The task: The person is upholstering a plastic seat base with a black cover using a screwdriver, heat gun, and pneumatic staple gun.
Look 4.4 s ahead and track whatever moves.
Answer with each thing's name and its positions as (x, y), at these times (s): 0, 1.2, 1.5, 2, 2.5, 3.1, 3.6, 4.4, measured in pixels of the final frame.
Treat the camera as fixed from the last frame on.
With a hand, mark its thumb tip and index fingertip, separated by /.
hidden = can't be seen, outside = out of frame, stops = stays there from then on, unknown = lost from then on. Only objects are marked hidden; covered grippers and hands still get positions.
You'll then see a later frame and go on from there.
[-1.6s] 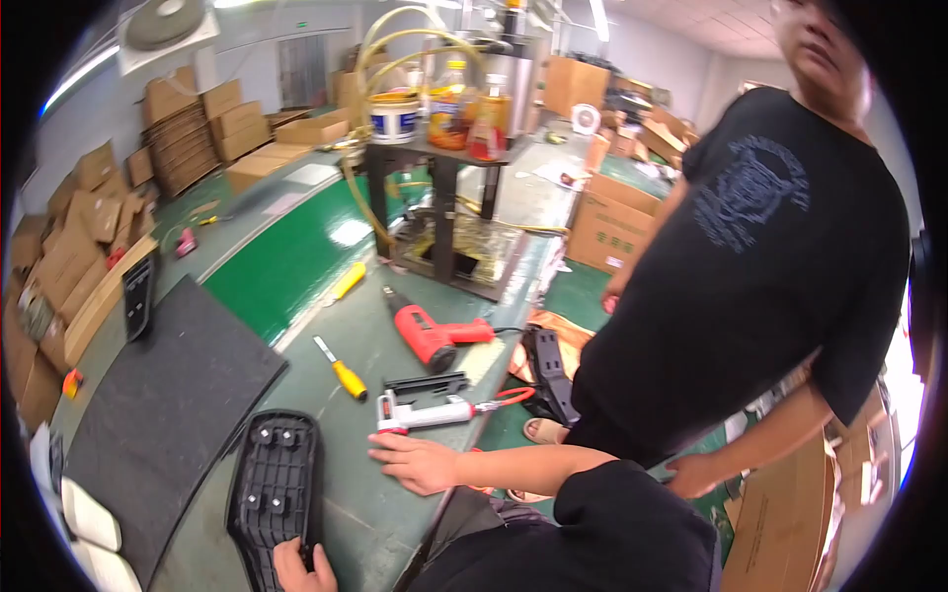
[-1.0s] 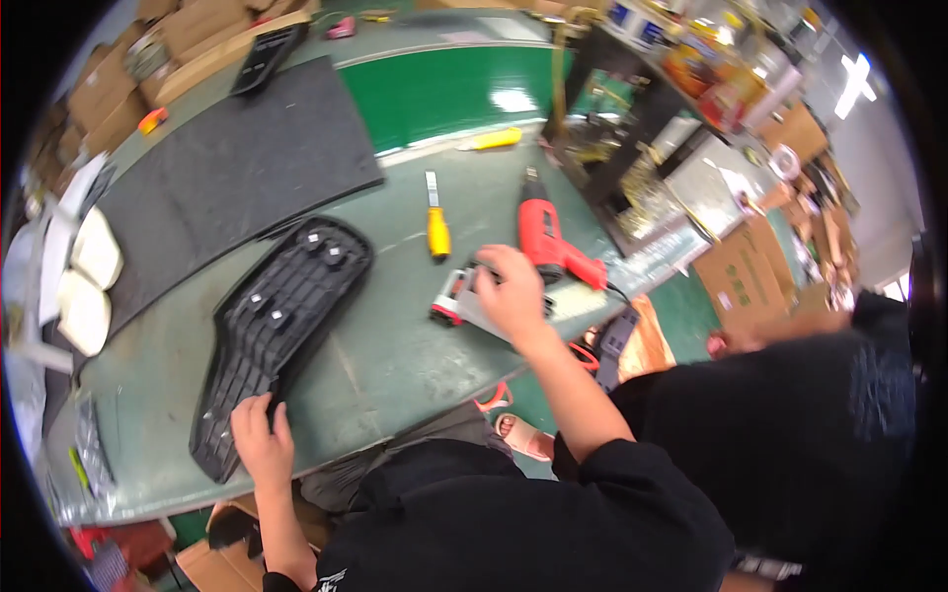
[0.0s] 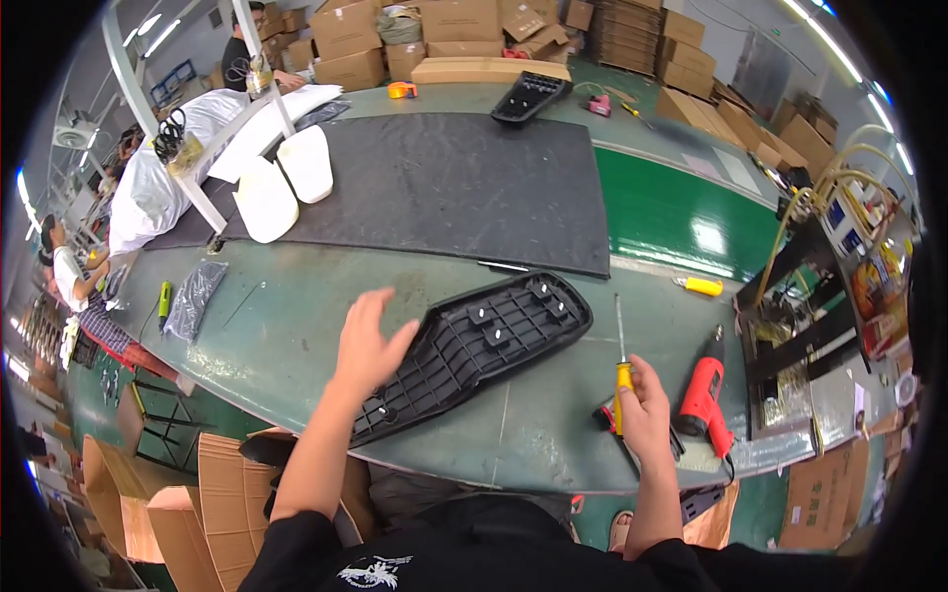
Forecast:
black plastic seat base with cover: (452, 352) (455, 369) (449, 372) (435, 381) (420, 388) (432, 389) (431, 383) (430, 391)
yellow-handled flat screwdriver: (622, 363) (539, 458) (566, 457) (522, 478) (516, 472) (509, 443) (508, 435) (500, 444)
left hand: (409, 326)/(391, 298) (449, 385)/(432, 347) (432, 351)/(430, 319) (423, 373)/(439, 306) (401, 343)/(385, 305) (432, 346)/(388, 304) stops
right hand: (623, 389)/(628, 358) (547, 493)/(552, 453) (562, 490)/(573, 454) (529, 515)/(535, 470) (529, 513)/(527, 467) (523, 479)/(523, 440) (524, 468)/(519, 433) (531, 481)/(509, 447)

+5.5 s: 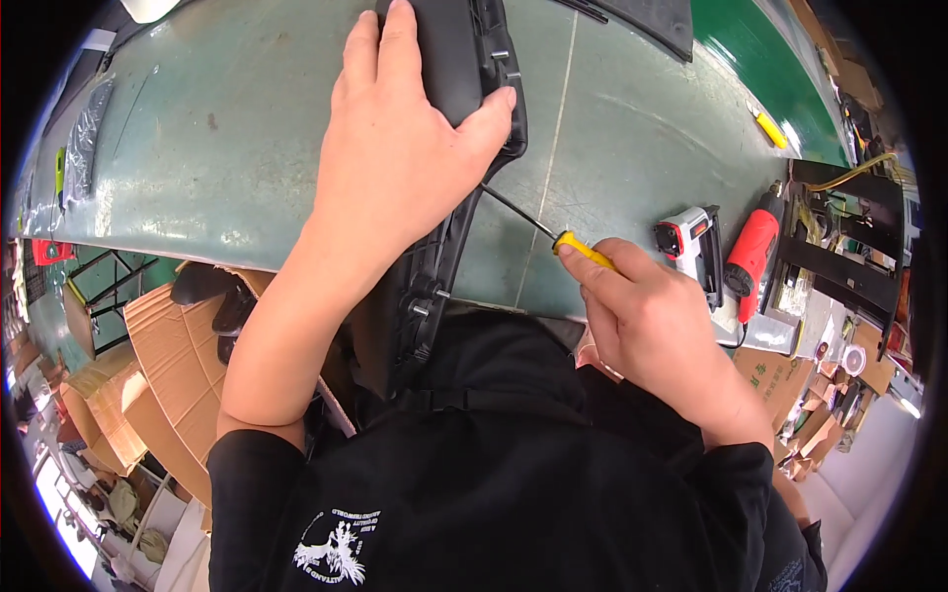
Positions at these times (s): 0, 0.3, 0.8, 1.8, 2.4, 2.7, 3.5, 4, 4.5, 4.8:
black plastic seat base with cover: (437, 200) (439, 189) (438, 161) (437, 145) (413, 139) (403, 137) (358, 131) (390, 145) (437, 176) (428, 177)
yellow-handled flat screwdriver: (558, 240) (568, 224) (568, 227) (566, 213) (555, 224) (546, 231) (593, 231) (613, 237) (583, 259) (590, 241)
left hand: (478, 103)/(378, 24) (475, 102)/(388, 14) (447, 87)/(366, 12) (415, 81)/(356, 13) unknown
right hand: (600, 289)/(573, 254) (609, 274)/(580, 239) (610, 265)/(576, 240) (593, 250)/(572, 220) (584, 260)/(566, 229) (578, 237)/(545, 226) (604, 295)/(608, 231) (617, 308)/(622, 241) (603, 305)/(590, 267) (614, 285)/(598, 248)

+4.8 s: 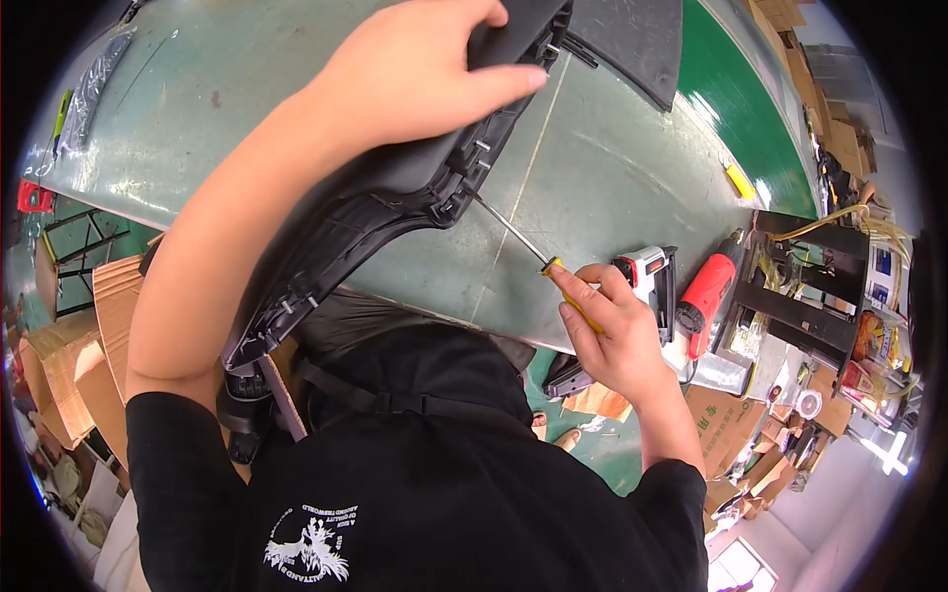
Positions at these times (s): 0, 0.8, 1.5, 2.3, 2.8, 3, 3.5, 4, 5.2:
black plastic seat base with cover: (407, 185) (407, 197) (399, 171) (397, 154) (390, 178) (401, 185) (407, 192) (408, 190) (395, 172)
yellow-handled flat screwdriver: (548, 265) (563, 239) (563, 242) (566, 262) (652, 259) (554, 293) (542, 279) (556, 258) (545, 261)
left hand: (509, 80)/(481, 39) (511, 84)/(503, 15) (481, 69)/(489, 1) (442, 58)/outside (491, 76)/(491, 1) (494, 81)/(493, 8) (495, 85)/(494, 11) (491, 90)/(506, 14) (480, 76)/outside
right hand: (566, 308)/(554, 271) (602, 273)/(570, 243) (588, 278)/(568, 248) (595, 296)/(569, 259) (636, 318)/(651, 271) (573, 346)/(578, 296) (571, 319)/(562, 273) (599, 292)/(571, 257) (569, 298)/(558, 260)

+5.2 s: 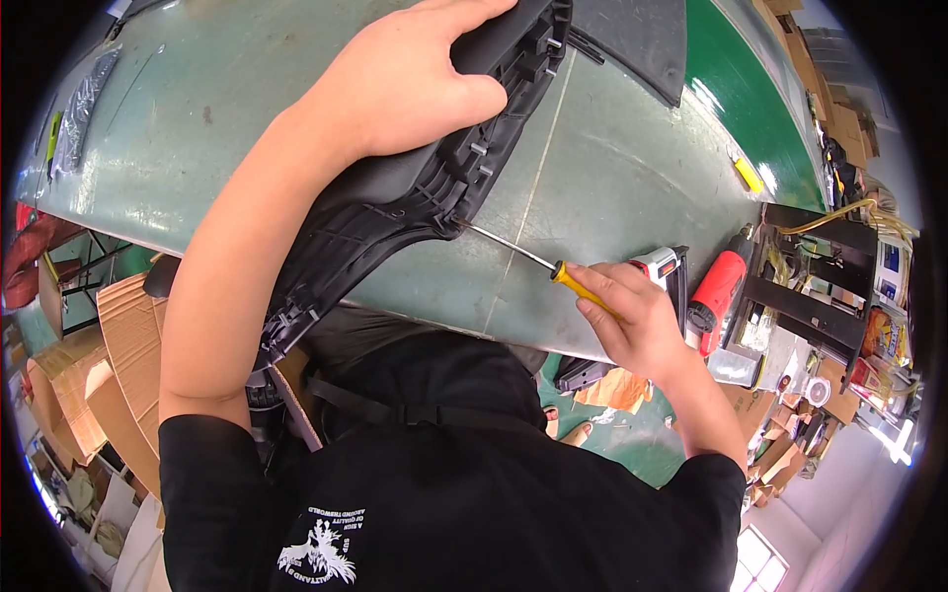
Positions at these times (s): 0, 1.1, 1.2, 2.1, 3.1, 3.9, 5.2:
yellow-handled flat screwdriver: (557, 271) (553, 281) (553, 280) (599, 281) (530, 300) (555, 267) (625, 261)
left hand: (486, 84)/outside (495, 76)/outside (488, 76)/outside (478, 77)/outside (504, 87)/(495, 3) (485, 73)/outside (457, 59)/outside
right hand: (582, 307)/(571, 270) (579, 314)/(569, 278) (578, 313)/(570, 278) (622, 317)/(598, 287) (551, 349)/(539, 315) (594, 301)/(565, 276) (627, 300)/(643, 263)

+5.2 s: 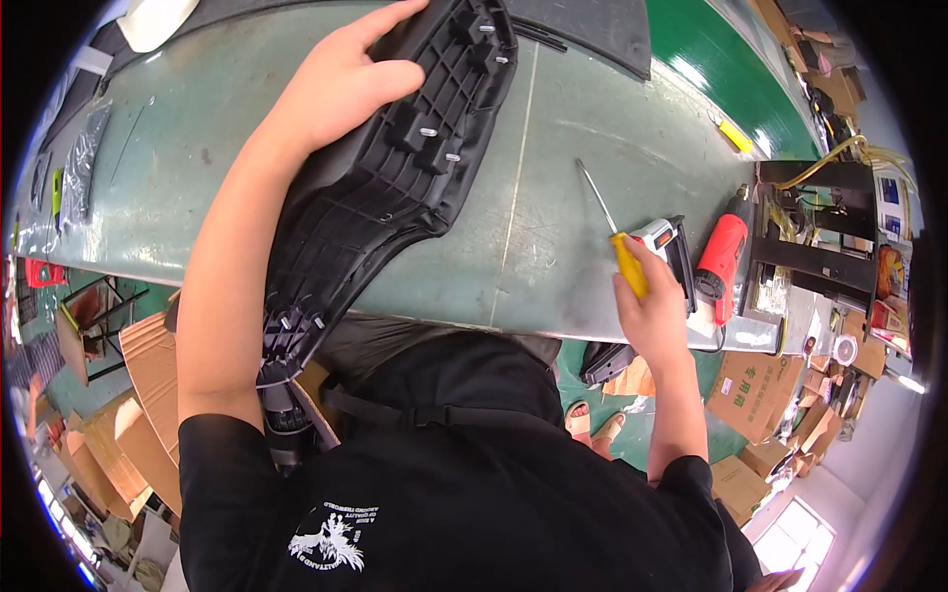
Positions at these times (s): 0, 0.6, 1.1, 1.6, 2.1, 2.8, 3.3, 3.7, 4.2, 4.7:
black plastic seat base with cover: (378, 185) (377, 210) (385, 206) (406, 242) (390, 233) (387, 225) (380, 225) (377, 226) (383, 233) (386, 235)
yellow-handled flat screwdriver: (618, 237) (534, 304) (537, 305) (523, 302) (531, 286) (532, 294) (536, 290) (535, 288) (513, 316) (511, 319)
left hand: (414, 72)/(420, 10) (389, 65)/(398, 16) (408, 77)/(379, 27) (426, 149)/(420, 45) (409, 148)/(394, 53) (386, 138)/(383, 48) (379, 136)/(374, 49) (375, 134)/(372, 54) (390, 136)/(381, 49) (397, 139)/(384, 50)
right hand: (626, 276)/(636, 236) (554, 348)/(549, 309) (562, 349)/(554, 311) (552, 345)/(541, 307) (569, 335)/(539, 295) (562, 336)/(544, 299) (571, 336)/(542, 301) (564, 332)/(539, 303) (543, 339)/(519, 322) (547, 339)/(510, 330)

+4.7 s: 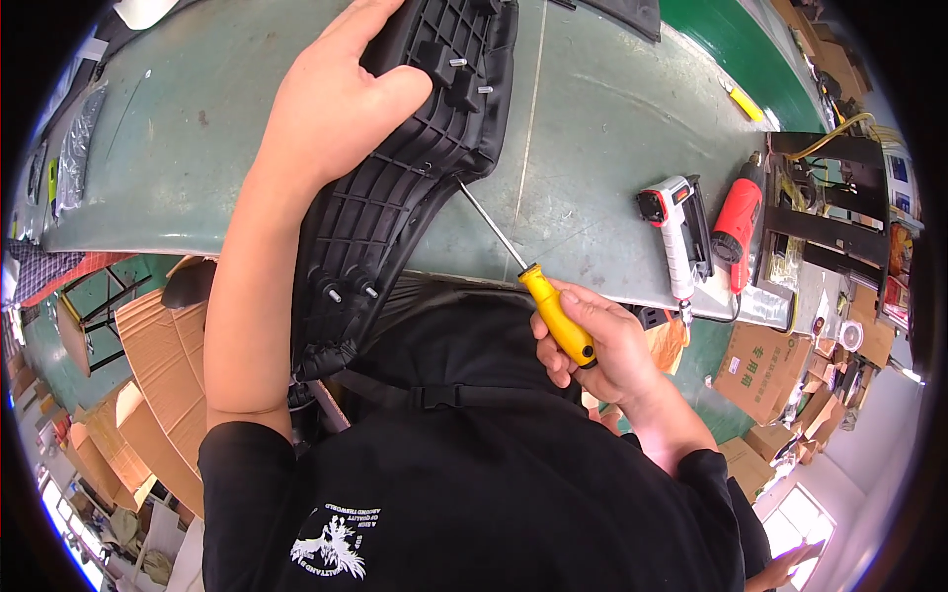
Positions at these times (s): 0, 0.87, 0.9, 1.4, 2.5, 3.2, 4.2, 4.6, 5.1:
black plastic seat base with cover: (394, 170) (394, 167) (393, 166) (392, 167) (406, 192) (383, 170) (350, 140) (349, 120) (352, 120)
yellow-handled flat screwdriver: (527, 271) (521, 266) (521, 266) (607, 235) (547, 260) (572, 216) (612, 202) (588, 166) (573, 167)
left hand: (408, 65)/outside (405, 63)/outside (402, 63)/outside (402, 62)/outside (451, 78)/outside (387, 62)/outside (307, 66)/(303, 25) (374, 164)/(375, 147) (386, 160)/(382, 158)
right hand: (567, 291)/(526, 284) (523, 316)/(523, 281) (527, 312)/(526, 275) (608, 279)/(623, 236) (571, 311)/(556, 263) (619, 265)/(576, 223) (610, 258)/(628, 209) (591, 215)/(609, 174) (575, 215)/(593, 177)

